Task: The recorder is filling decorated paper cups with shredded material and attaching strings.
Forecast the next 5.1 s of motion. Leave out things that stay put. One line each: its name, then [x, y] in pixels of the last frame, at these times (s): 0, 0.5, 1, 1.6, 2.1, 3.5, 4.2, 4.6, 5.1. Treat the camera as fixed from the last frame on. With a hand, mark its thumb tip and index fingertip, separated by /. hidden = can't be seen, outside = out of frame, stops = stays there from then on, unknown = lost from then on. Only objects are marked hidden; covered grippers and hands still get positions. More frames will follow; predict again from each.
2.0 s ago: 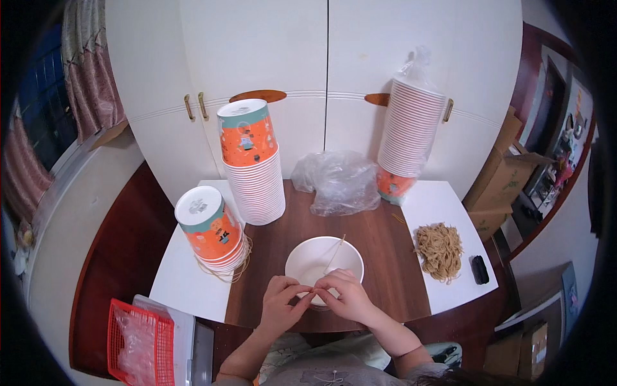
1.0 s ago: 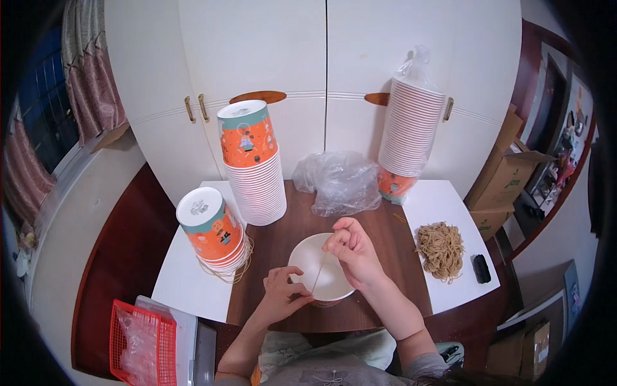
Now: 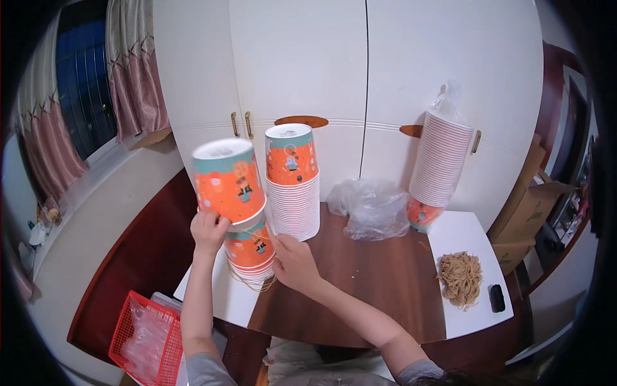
orange paper bucket: [228, 183] [239, 214] [248, 236] [256, 236] stops
orange paper bucket: [291, 155] [291, 155] [291, 155] [291, 155] [294, 155] [342, 286] [349, 291] [360, 290] [373, 298]
piece of twine: [260, 237] [256, 284] [261, 289] hidden hidden hidden hidden hidden hidden
left hand: [223, 221]/[221, 224] [228, 253]/[225, 243] [255, 235]/[250, 225] [271, 178]/[264, 165] [289, 144]/[283, 136] [301, 304]/[299, 304] [307, 311]/[304, 311] [314, 307]/[317, 310] [329, 317]/[330, 313]
right hand: [278, 259]/[272, 236] [275, 284]/[271, 271] [275, 303]/[277, 289] [275, 303]/[277, 291] [277, 301]/[278, 291] [381, 273]/[381, 265] [382, 281]/[385, 276] [393, 283]/[390, 281] [405, 291]/[404, 289]

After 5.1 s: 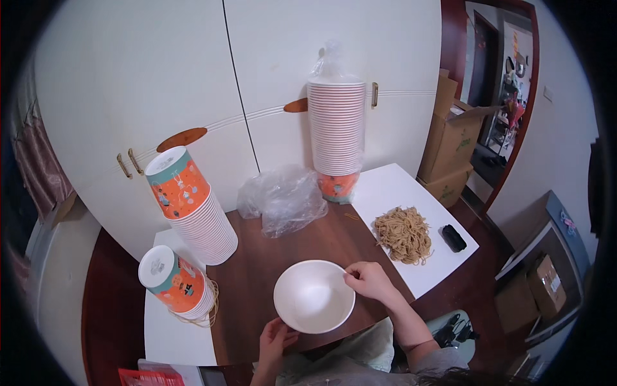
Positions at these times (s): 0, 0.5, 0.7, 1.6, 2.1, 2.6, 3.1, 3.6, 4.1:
piece of twine: hidden hidden [381, 209] [344, 266] [344, 266] [342, 267] [341, 267] [312, 280] [284, 295]
left hand: [284, 326]/[285, 320] [267, 328]/[267, 322] [266, 330]/[267, 325] [275, 323]/[273, 318] [277, 323]/[275, 317] [278, 322]/[276, 316] [277, 319]/[276, 316] [234, 316]/[235, 317] [273, 305]/[275, 303]
right hand: [346, 276]/[345, 272] [391, 220]/[389, 218] [388, 203]/[388, 203] [292, 308]/[289, 305] [288, 313]/[287, 310] [286, 314]/[286, 310] [285, 316]/[285, 313] [290, 316]/[287, 308] [275, 304]/[272, 303]

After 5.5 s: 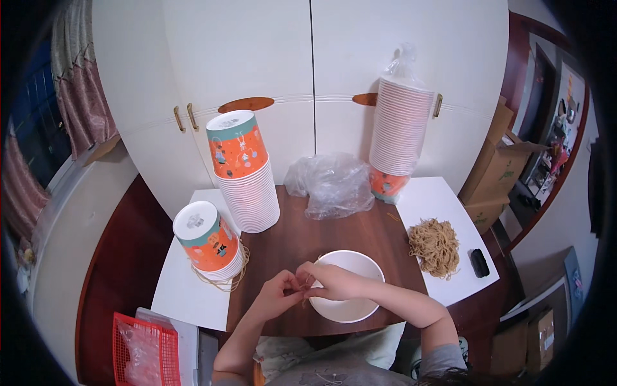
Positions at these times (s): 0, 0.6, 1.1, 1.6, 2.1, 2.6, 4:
left hand: [302, 293]/[296, 286] [300, 298]/[294, 293] [295, 295]/[295, 289] [300, 293]/[301, 286] [300, 292]/[303, 289] [299, 290]/[305, 288] [308, 290]/[308, 289]
right hand: [306, 296]/[303, 280] [306, 292]/[307, 280] [307, 292]/[308, 281] [308, 288]/[308, 280] [309, 290]/[309, 283] [311, 297]/[308, 289] [313, 290]/[315, 285]

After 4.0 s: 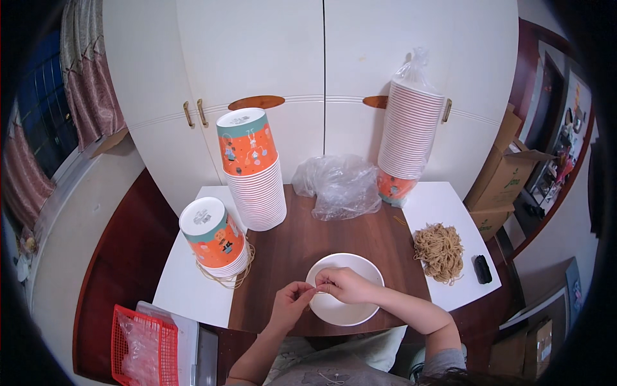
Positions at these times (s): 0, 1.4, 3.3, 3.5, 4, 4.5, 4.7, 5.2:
piece of twine: [319, 291] [313, 289] [368, 271] [357, 276] [328, 278] [345, 278] [355, 280] [356, 284]
left hand: [313, 290]/[314, 289] [305, 291]/[303, 285] [343, 291]/[342, 276] [344, 281]/[344, 268] [322, 260]/[319, 253] [314, 253]/[316, 243] [310, 252]/[315, 248] [313, 256]/[318, 253]
right hand: [319, 290]/[321, 285] [309, 281]/[311, 273] [399, 217]/[384, 201] [381, 230]/[361, 219] [325, 247]/[321, 241] [325, 258]/[325, 256] [326, 256]/[327, 255] [327, 255]/[330, 254]

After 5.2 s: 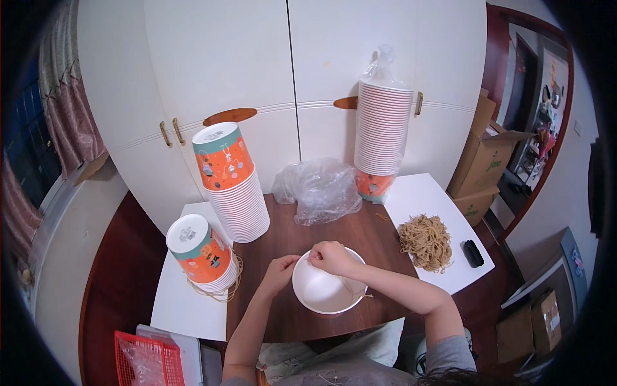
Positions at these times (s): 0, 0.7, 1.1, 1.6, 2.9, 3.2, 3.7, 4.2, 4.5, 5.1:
orange paper bucket: [330, 282] [330, 282] [339, 264] stops
piece of twine: [345, 284] [344, 286] [307, 275] [312, 267] [341, 254] stops
left hand: [299, 261]/[304, 258] [298, 266]/[300, 264] [285, 274]/[288, 274] [307, 261]/[311, 256] [308, 270]/[306, 266] [304, 269]/[301, 263] [306, 278]/[304, 274] [306, 275]/[306, 269] [309, 273]/[309, 268] [311, 274]/[309, 269]
right hand: [313, 259]/[316, 258] [308, 265]/[312, 261] [324, 280]/[318, 271] [324, 258]/[319, 257] [310, 272]/[315, 265] [311, 271]/[318, 264] stops

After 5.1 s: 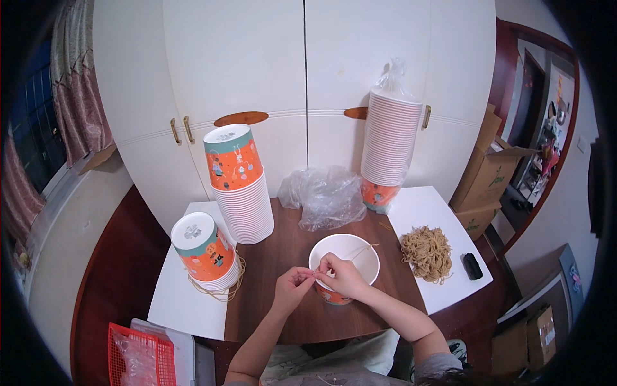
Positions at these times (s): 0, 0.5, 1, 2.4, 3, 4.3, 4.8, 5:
piece of twine: [349, 260] [350, 258] [323, 274] [319, 279] [320, 277] [319, 277] [319, 258] [321, 257]
left hand: [314, 278]/[313, 273] [311, 278]/[314, 276] [310, 274]/[315, 274] [303, 267]/[303, 265] [313, 278]/[314, 274] [316, 275]/[311, 271] [308, 285]/[306, 283] [311, 286]/[310, 283]
right hand: [317, 274]/[324, 268] [323, 272]/[321, 264] [321, 277]/[320, 269] [318, 277]/[320, 277] [319, 275]/[321, 275] [318, 268]/[313, 263] [327, 239]/[326, 234] [330, 237]/[328, 234]

